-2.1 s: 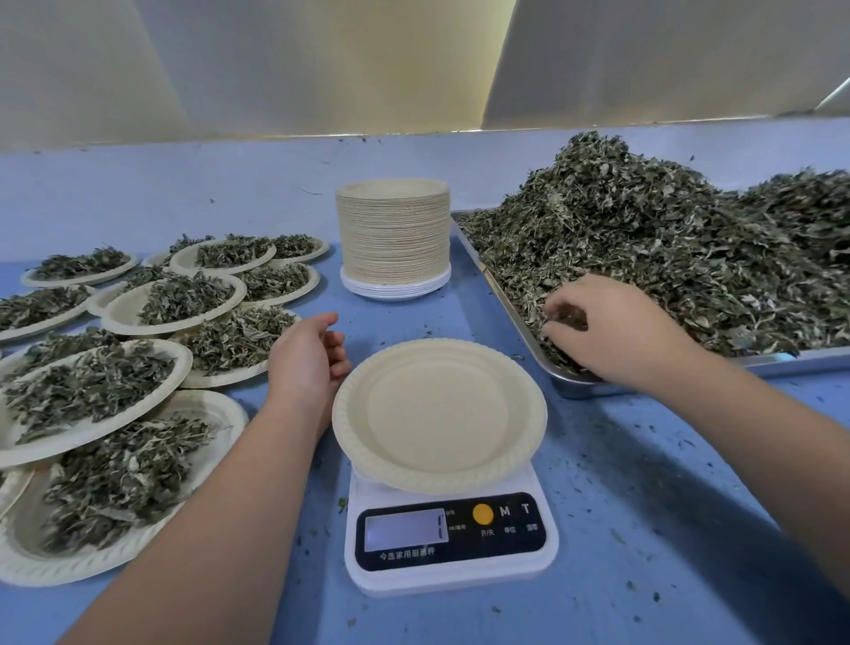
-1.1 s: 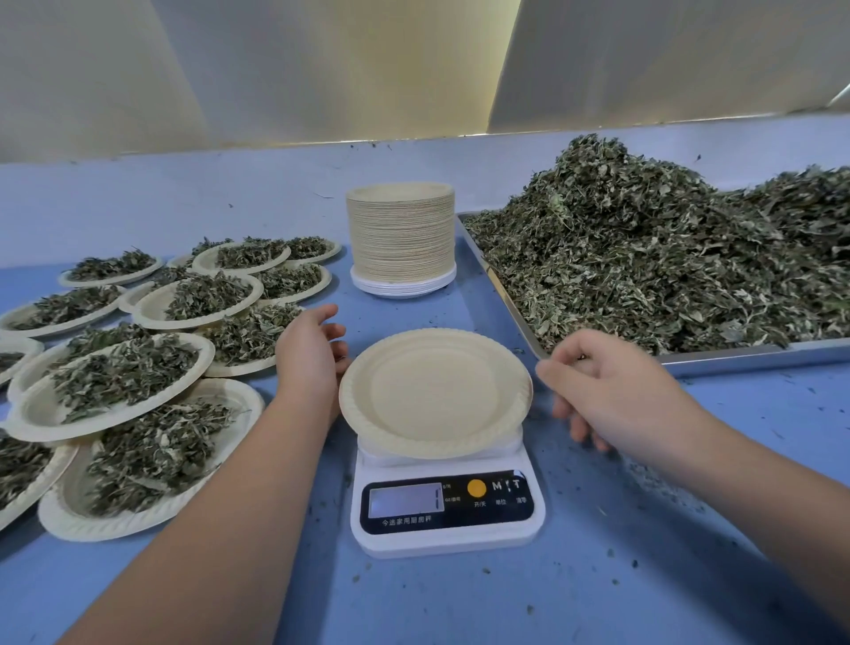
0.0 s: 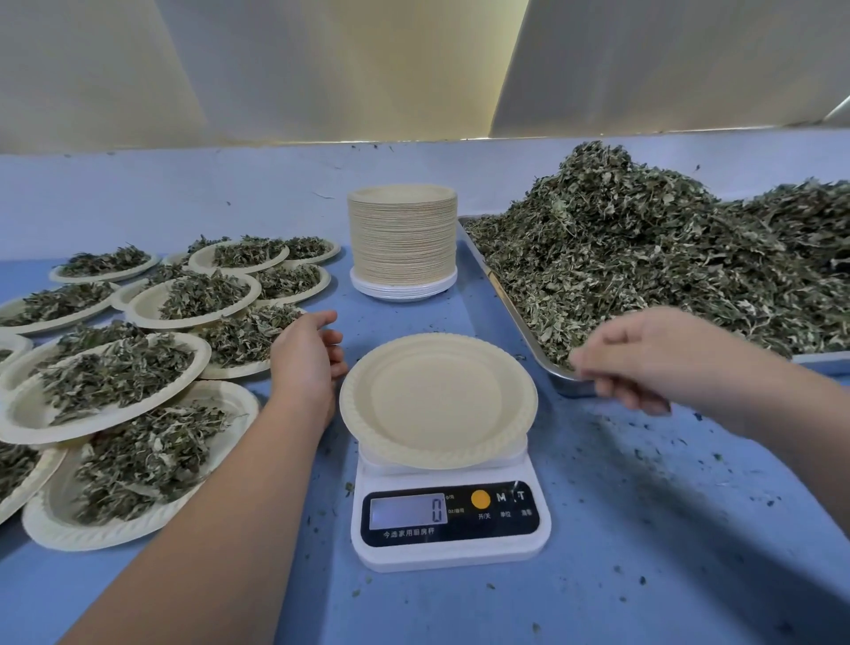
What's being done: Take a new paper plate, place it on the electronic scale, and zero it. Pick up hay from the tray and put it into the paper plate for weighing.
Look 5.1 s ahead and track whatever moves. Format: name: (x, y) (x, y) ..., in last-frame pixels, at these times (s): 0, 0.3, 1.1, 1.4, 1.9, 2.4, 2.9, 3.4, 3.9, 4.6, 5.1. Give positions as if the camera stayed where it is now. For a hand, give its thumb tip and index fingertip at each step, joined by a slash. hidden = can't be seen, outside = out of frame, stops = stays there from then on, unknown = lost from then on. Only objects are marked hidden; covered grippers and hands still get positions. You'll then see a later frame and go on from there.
handful of hay: hidden hidden hidden hidden (559, 336) (543, 295) (434, 410) stops
handful of hay: hidden hidden hidden hidden hidden hidden hidden hidden hidden (561, 343) (575, 307)
right hand: (567, 363)/(585, 389) (533, 296)/(538, 319) (509, 330)/(558, 364) (511, 337)/(561, 373) (522, 331)/(565, 360) (506, 237)/(526, 281) (395, 337)/(410, 345) (525, 325)/(567, 360) (520, 329)/(557, 362) (522, 335)/(566, 358) (542, 292)/(568, 325)

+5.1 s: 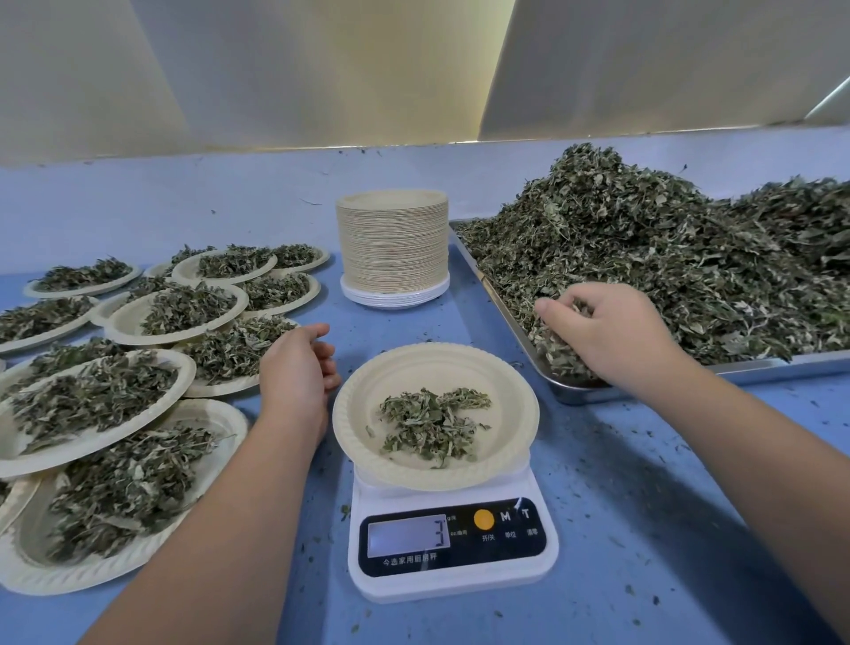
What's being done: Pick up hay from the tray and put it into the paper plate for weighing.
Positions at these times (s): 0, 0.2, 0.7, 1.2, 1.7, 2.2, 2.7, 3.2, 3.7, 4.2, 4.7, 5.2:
handful of hay: (571, 311) (552, 293) (431, 387) (433, 388) (433, 388) hidden hidden hidden hidden hidden hidden hidden
handful of hay: hidden hidden hidden hidden hidden hidden hidden hidden hidden (557, 323) (467, 403) (467, 403)
right hand: (539, 297)/(566, 332) (520, 258)/(538, 299) (394, 340)/(405, 353) (540, 295)/(539, 311) (510, 318)/(549, 364) (520, 335)/(554, 375) (527, 325)/(554, 351) (497, 341)/(552, 379) (517, 328)/(562, 359) (511, 272)/(553, 308) (430, 291)/(473, 343) (547, 313)/(562, 335)

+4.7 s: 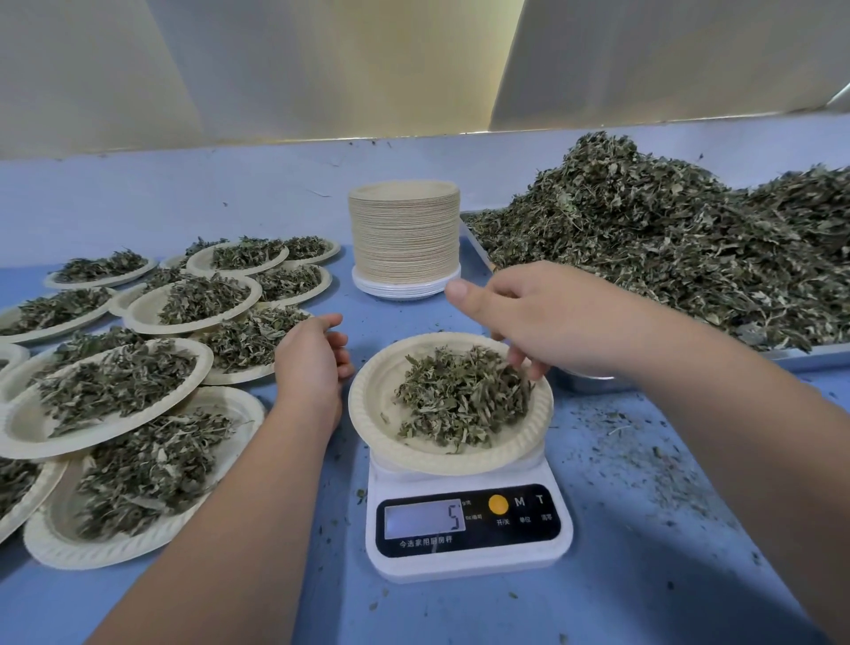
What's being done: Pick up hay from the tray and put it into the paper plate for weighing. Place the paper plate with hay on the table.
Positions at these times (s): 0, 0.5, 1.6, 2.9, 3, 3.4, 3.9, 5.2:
beige paper plate: (450, 402) (450, 402) (450, 402) (150, 284) (52, 295) outside outside outside
left hand: (329, 328)/(340, 316) (330, 328)/(341, 317) (364, 322)/(356, 346) (44, 307)/(67, 311) outside outside outside (354, 310)/(363, 322)
right hand: (447, 278)/(487, 331) (560, 303)/(575, 325) (518, 317)/(517, 337) (250, 255)/(243, 272) (185, 268)/(181, 282) (52, 366)/(40, 369) (67, 382)/(45, 384) (449, 214)/(442, 210)

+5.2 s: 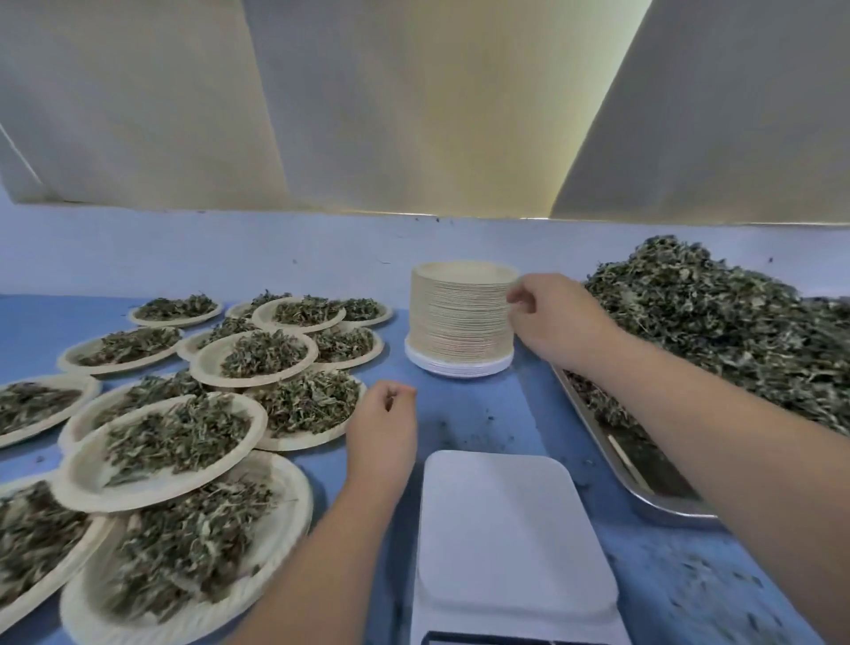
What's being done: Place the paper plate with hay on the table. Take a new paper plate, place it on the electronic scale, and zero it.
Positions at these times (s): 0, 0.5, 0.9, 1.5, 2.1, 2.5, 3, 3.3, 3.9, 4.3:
beige paper plate: (465, 273) (453, 270) (460, 256) (472, 261) (507, 515) (517, 525) stops
left hand: (409, 390)/(417, 403) (404, 402)/(420, 397) (405, 401)/(420, 397) (403, 403)/(420, 398) (394, 399)/(403, 402) (385, 405)/(402, 393) (389, 399)/(402, 391) stops
right hand: (515, 306)/(508, 300) (467, 272)/(484, 296) (471, 242)/(477, 258) (513, 277)/(497, 280) (602, 597)/(579, 582) (619, 551)/(597, 546) (586, 389)/(587, 386) (607, 417)/(631, 448) (604, 430)/(615, 461) (595, 446)/(655, 486)

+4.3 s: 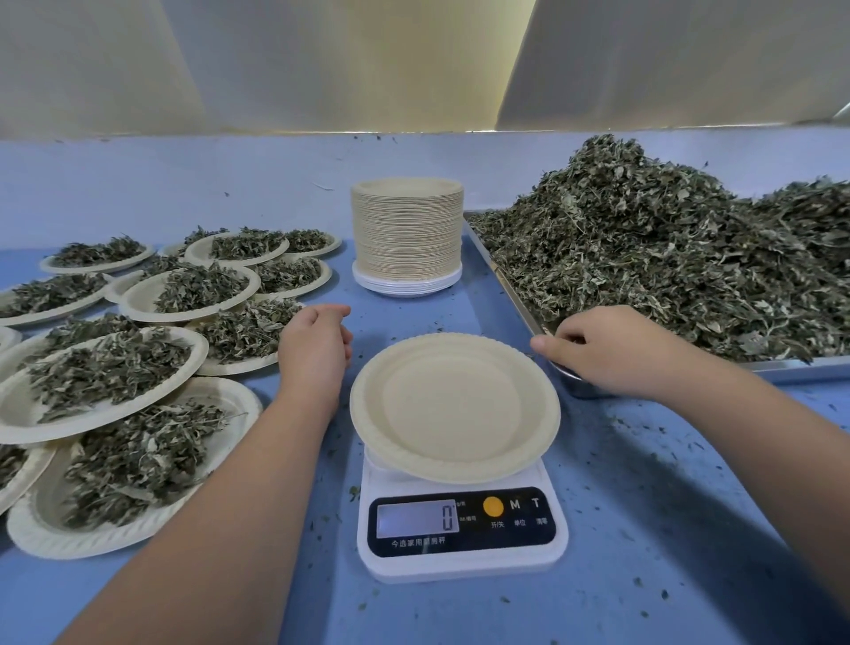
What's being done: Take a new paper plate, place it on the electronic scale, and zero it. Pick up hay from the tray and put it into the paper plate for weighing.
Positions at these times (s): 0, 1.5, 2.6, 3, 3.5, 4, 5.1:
handful of hay: (571, 340) (457, 396) (449, 403) (449, 403) (449, 403) (449, 403) hidden
handful of hay: hidden hidden hidden hidden hidden (563, 328) (440, 381)
right hand: (528, 336)/(581, 365) (422, 367)/(416, 335) (578, 319)/(595, 330) (568, 319)/(591, 338) (526, 330)/(573, 364) (528, 327)/(584, 348) (469, 271)/(466, 287)

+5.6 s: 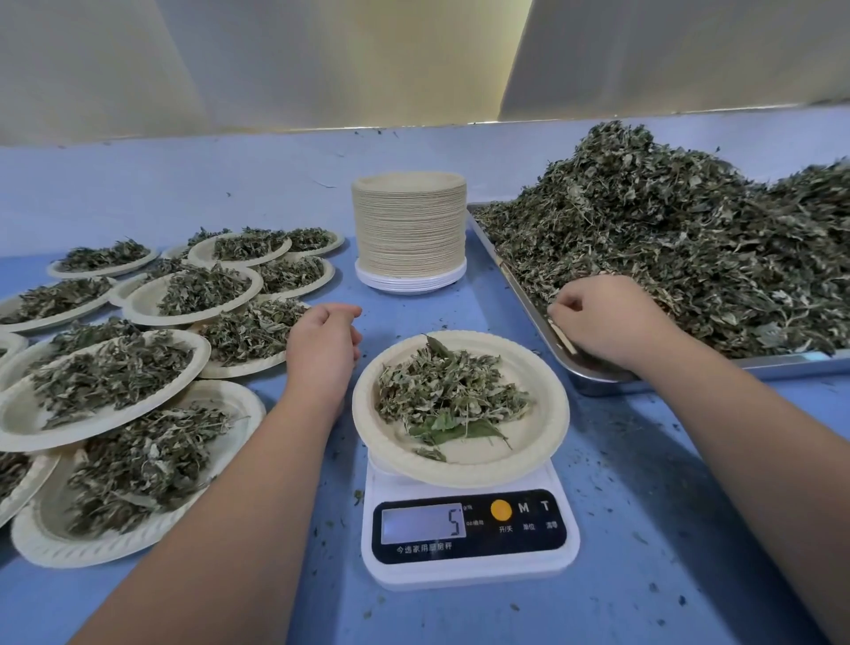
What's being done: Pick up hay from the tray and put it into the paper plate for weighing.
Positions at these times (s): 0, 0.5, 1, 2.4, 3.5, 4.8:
handful of hay: hidden hidden hidden (586, 285) (487, 338) (487, 374)
right hand: (553, 303)/(555, 323) (549, 311)/(554, 328) (595, 302)/(611, 253) (564, 279)/(573, 287) (450, 291)/(456, 305) (502, 308)/(507, 313)

